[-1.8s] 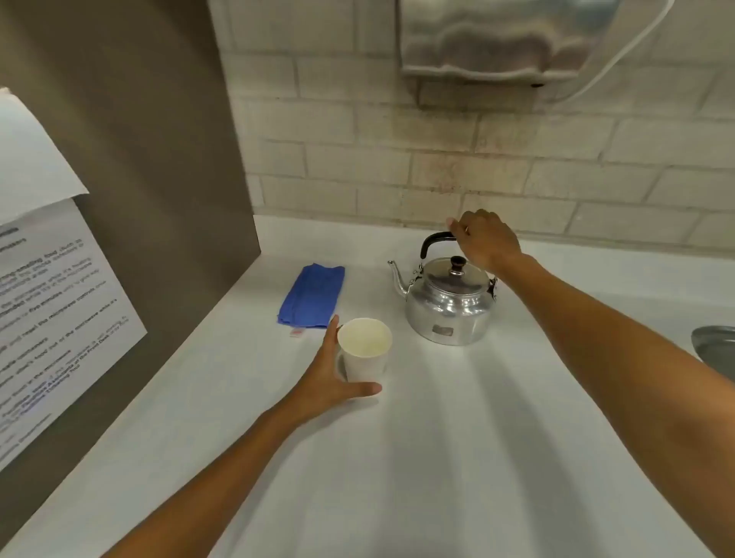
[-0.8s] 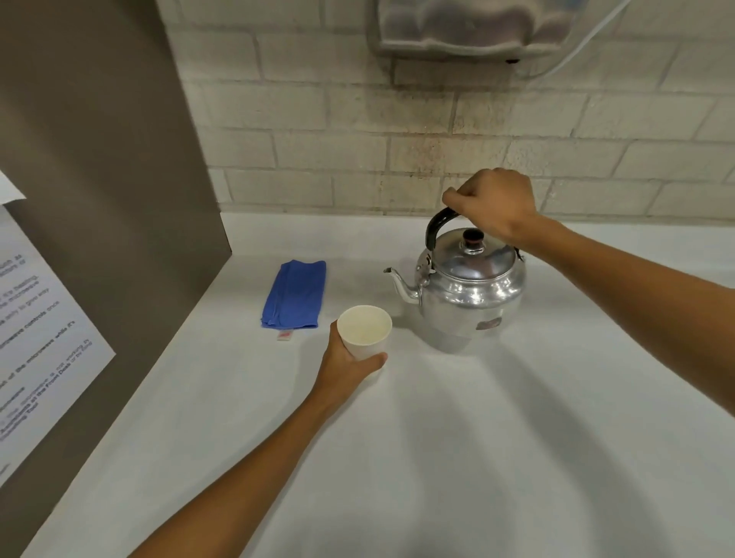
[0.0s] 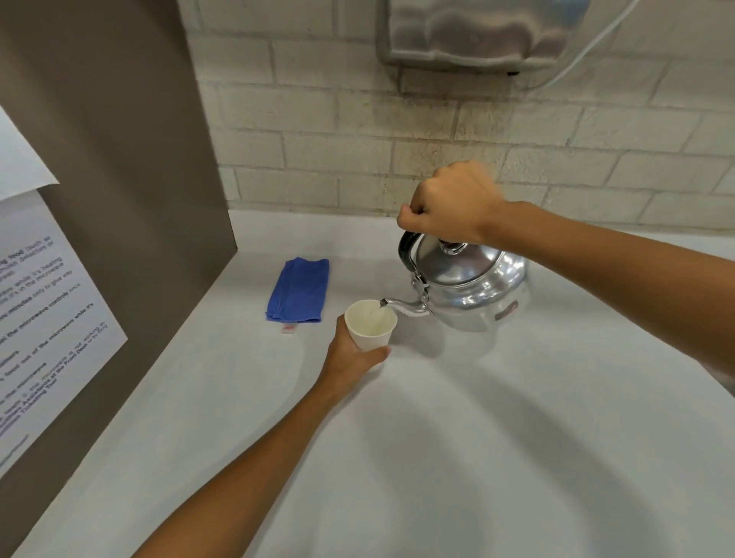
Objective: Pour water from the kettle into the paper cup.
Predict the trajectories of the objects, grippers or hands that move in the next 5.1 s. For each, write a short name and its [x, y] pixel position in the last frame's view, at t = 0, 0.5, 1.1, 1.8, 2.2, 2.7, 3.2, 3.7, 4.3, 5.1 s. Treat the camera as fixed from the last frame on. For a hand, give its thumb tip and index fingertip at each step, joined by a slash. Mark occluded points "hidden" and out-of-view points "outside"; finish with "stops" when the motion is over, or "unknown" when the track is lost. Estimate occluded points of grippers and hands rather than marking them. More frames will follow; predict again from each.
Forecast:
silver metal kettle: [471, 281] [465, 270] [473, 267] [473, 262] [474, 259] [479, 257] [481, 255] [473, 266] [445, 282] [423, 278]
right hand: [408, 202]/[448, 208] [393, 204]/[428, 207] [396, 203]/[432, 206] [393, 200]/[429, 202] [391, 198]/[427, 198] [395, 195]/[432, 195] [400, 193]/[435, 193] [401, 198]/[437, 200] [427, 195]/[451, 211] [420, 203]/[434, 218]

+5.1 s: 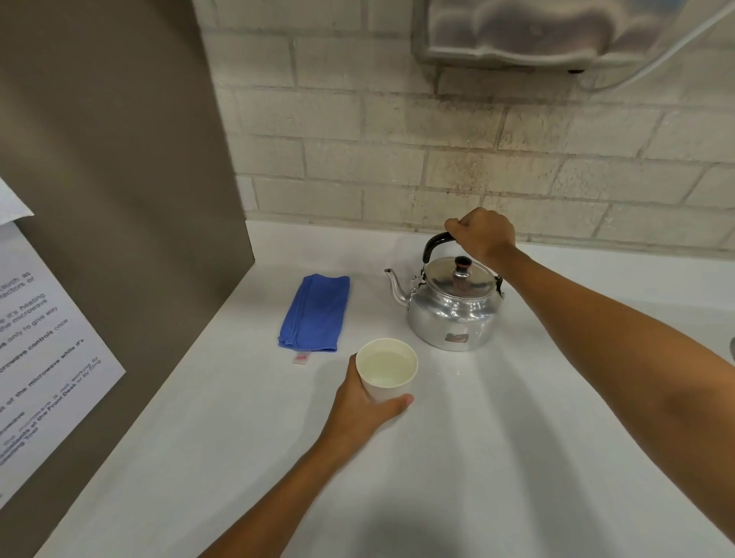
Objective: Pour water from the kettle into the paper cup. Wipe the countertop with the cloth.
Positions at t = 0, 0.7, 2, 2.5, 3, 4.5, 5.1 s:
blue cloth: [316, 313] [322, 312] [286, 368] [290, 385] [279, 410] [337, 511] [375, 533]
left hand: [413, 397]/[376, 351] [313, 305]/[303, 280] [311, 350]/[321, 324] [318, 366]/[314, 336] [309, 388]/[301, 353] [376, 479]/[361, 430] [307, 425]/[298, 390]
right hand: [454, 223]/[471, 242] [438, 397]/[465, 367] [435, 400]/[460, 369] [436, 401]/[461, 370] [436, 402]/[461, 371] [437, 403]/[461, 371] [356, 498]/[379, 443]

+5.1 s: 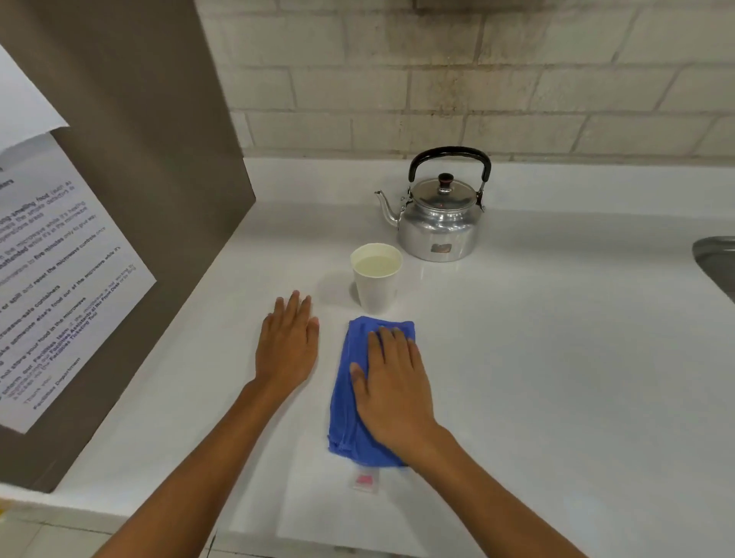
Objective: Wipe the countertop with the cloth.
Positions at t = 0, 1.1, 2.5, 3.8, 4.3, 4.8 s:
blue cloth: [372, 391] [490, 350] [432, 298] [385, 399] [390, 400] [301, 316]
left hand: [313, 318]/[304, 294] [316, 324]/[306, 296] [317, 322]/[305, 292] [318, 322]/[306, 294] [433, 386]/[403, 338] [321, 302]/[307, 276]
right hand: [354, 359]/[372, 325] [461, 329]/[476, 299] [415, 290]/[405, 266] [352, 373]/[361, 341] [447, 321]/[459, 295] [446, 325]/[457, 296]

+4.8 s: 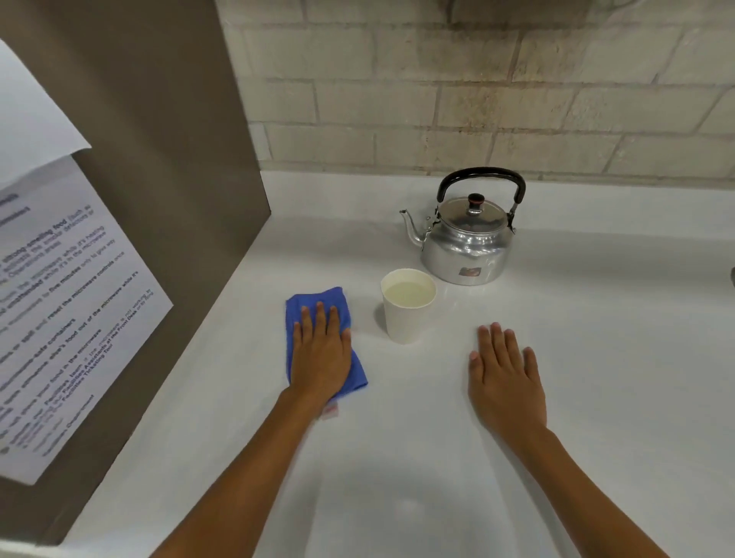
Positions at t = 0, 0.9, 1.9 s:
blue cloth: [323, 343] [349, 285] [343, 254]
left hand: [344, 328]/[329, 299] [363, 276]/[370, 257] [358, 245]/[359, 228]

